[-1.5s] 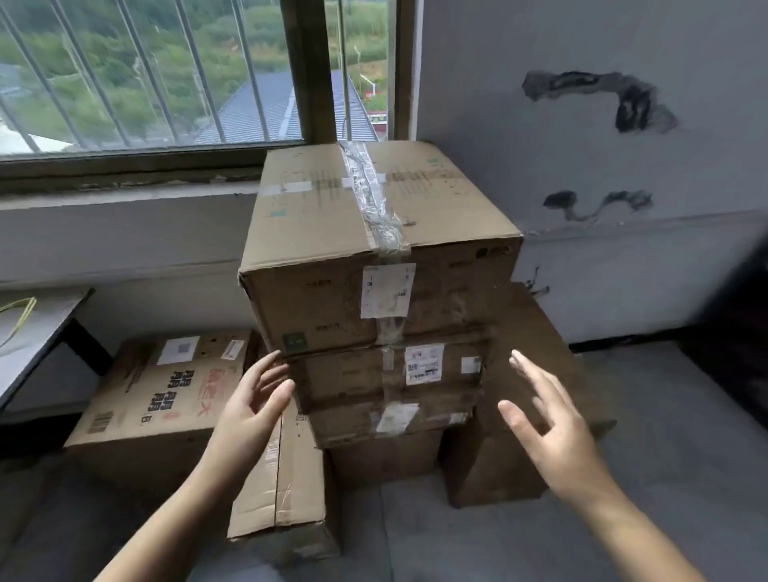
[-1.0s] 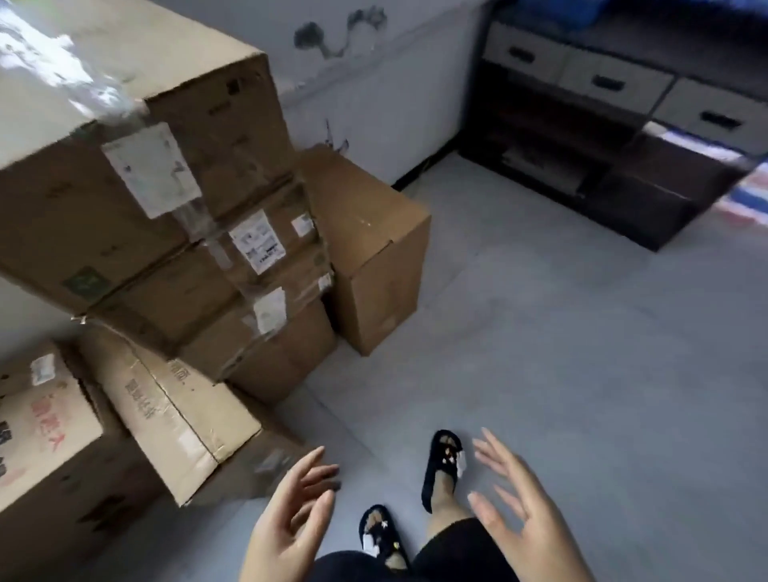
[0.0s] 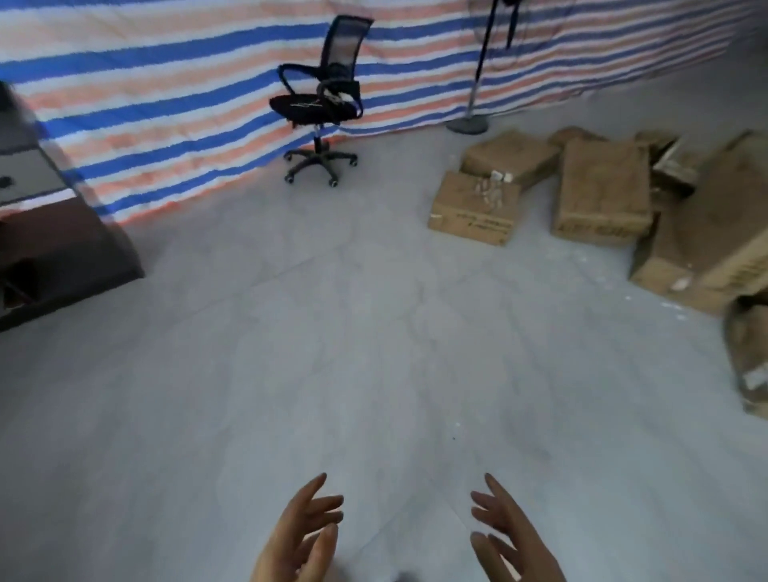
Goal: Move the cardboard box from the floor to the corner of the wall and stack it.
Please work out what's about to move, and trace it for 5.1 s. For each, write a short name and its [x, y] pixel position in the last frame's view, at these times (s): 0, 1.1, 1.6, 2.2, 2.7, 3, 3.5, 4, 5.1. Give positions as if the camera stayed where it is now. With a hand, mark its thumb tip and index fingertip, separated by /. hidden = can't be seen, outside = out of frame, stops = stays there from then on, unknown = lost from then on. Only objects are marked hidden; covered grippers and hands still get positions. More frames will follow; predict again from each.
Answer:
flat cardboard box with line drawing: [604, 190] [604, 190] [604, 190] [604, 190] [604, 190] [604, 190] [585, 192] [574, 206] [610, 148]
left hand: [331, 536]/[342, 491] [461, 195]/[472, 177] [530, 143]/[537, 129] [571, 95]/[578, 84] [625, 101]/[632, 92] [665, 122]/[666, 120] [644, 219]/[650, 214] [633, 220]/[646, 209] [638, 105]/[629, 108]
right hand: [451, 533]/[473, 485] [530, 215]/[533, 199] [588, 159]/[600, 125] [614, 109]/[629, 83] [675, 119]/[685, 108] [705, 140]/[709, 139] [656, 217]/[651, 223] [640, 226]/[631, 231] [671, 107]/[671, 107]

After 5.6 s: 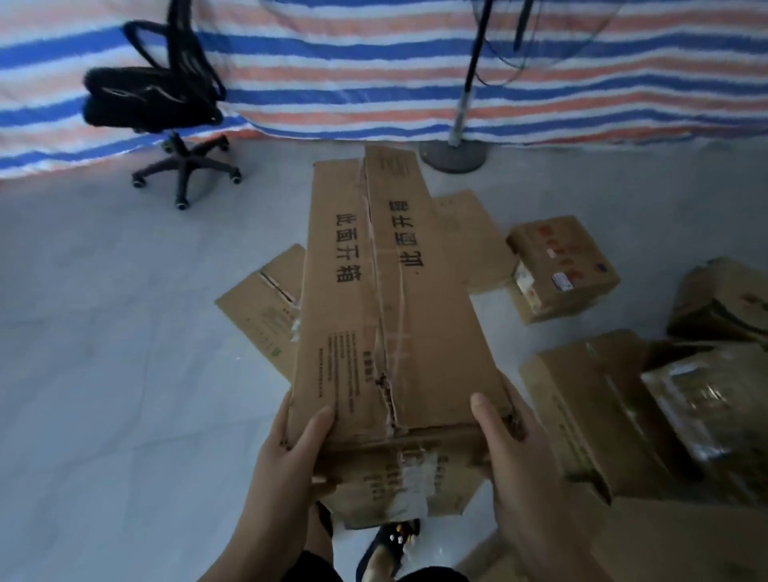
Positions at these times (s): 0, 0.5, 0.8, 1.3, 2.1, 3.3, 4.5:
flat cardboard box with line drawing: [390, 330] [62, 435] outside outside outside outside outside
left hand: [328, 404]/[321, 380] outside outside unknown
right hand: [477, 387]/[491, 371] [38, 501]/[94, 434] outside outside outside outside outside

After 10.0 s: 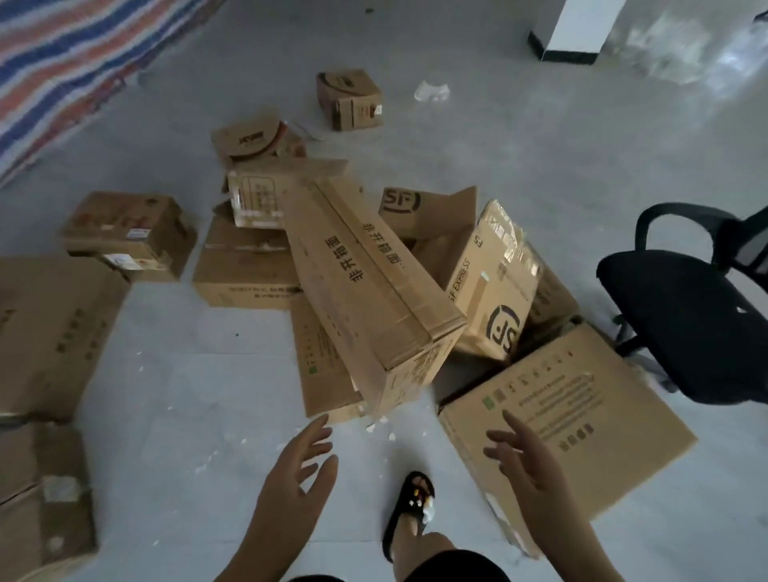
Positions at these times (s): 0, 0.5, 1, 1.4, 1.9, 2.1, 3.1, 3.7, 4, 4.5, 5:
flat cardboard box with loose flaps: [370, 288] [366, 284] [359, 288] [322, 317] [220, 419] [168, 533] hidden hidden hidden hidden hidden
left hand: [331, 458]/[330, 421] [389, 341]/[364, 340] [367, 329]/[344, 322] [322, 370]/[297, 366] outside outside unknown
right hand: [496, 446]/[496, 414] [455, 301]/[458, 298] [433, 297]/[433, 298] [407, 304]/[401, 301] [341, 395]/[327, 387] [266, 525]/[261, 484] unknown

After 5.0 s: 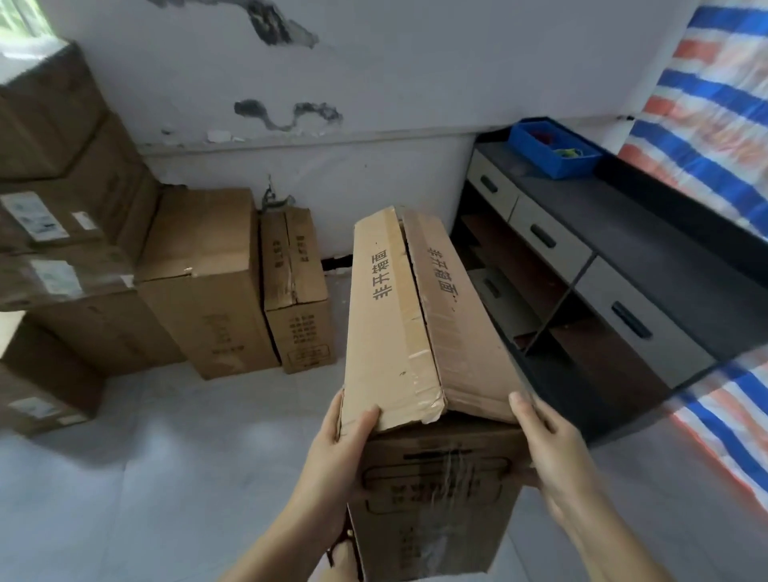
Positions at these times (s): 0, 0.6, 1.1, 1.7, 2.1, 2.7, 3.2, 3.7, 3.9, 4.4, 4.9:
flat cardboard box with loose flaps: [426, 378] [387, 262] [369, 274] [346, 268] [344, 268] [342, 271] [342, 271] [342, 271] [342, 271] hidden hidden
left hand: [369, 401]/[359, 377] [359, 223]/[347, 223] [358, 255]/[343, 256] [338, 288]/[339, 297] [336, 291]/[339, 301] [362, 197]/[354, 192] [368, 207]/[367, 189] [364, 228]/[384, 213] [376, 271]/[401, 254] outside unknown
right hand: [510, 387]/[508, 383] [425, 206]/[430, 230] [400, 247]/[403, 256] [377, 277]/[380, 270] [373, 278]/[376, 275] [391, 197]/[387, 184] [424, 190]/[435, 187] [398, 269]/[434, 263] [393, 341]/[429, 346] outside unknown

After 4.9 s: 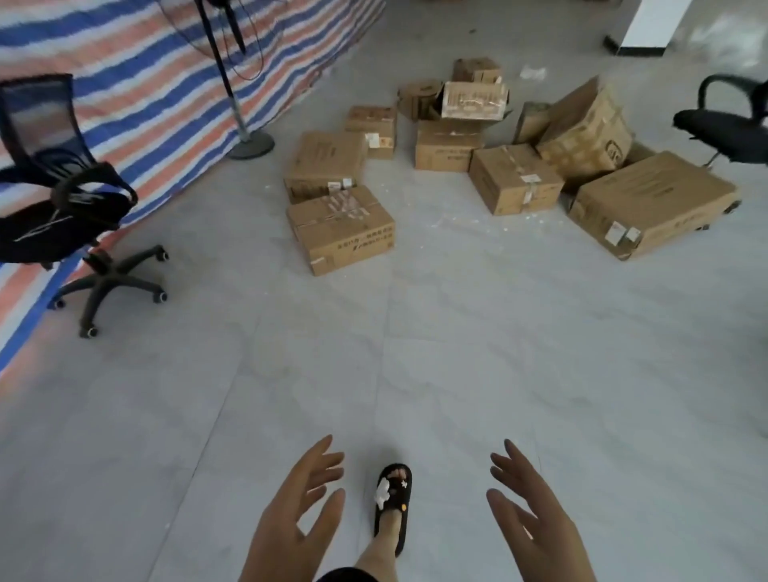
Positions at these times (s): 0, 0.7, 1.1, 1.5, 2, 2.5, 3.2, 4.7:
flat cardboard box with white labels: [652, 202] [652, 202] [652, 202] [652, 202] [652, 202] [652, 202] [632, 200] [729, 99]
left hand: [344, 499]/[340, 442] [506, 219]/[511, 194] [599, 145]/[598, 130] [621, 110]/[628, 99] [683, 97]/[686, 92] [710, 145]/[711, 142] [639, 235]/[642, 221] [710, 79]/[708, 78]
right hand: [482, 498]/[498, 446] [585, 259]/[607, 219] [655, 192]/[676, 153] [678, 149]/[692, 130] [729, 138]/[742, 130] [751, 169]/[757, 170] [647, 251]/[636, 254] [762, 95]/outside

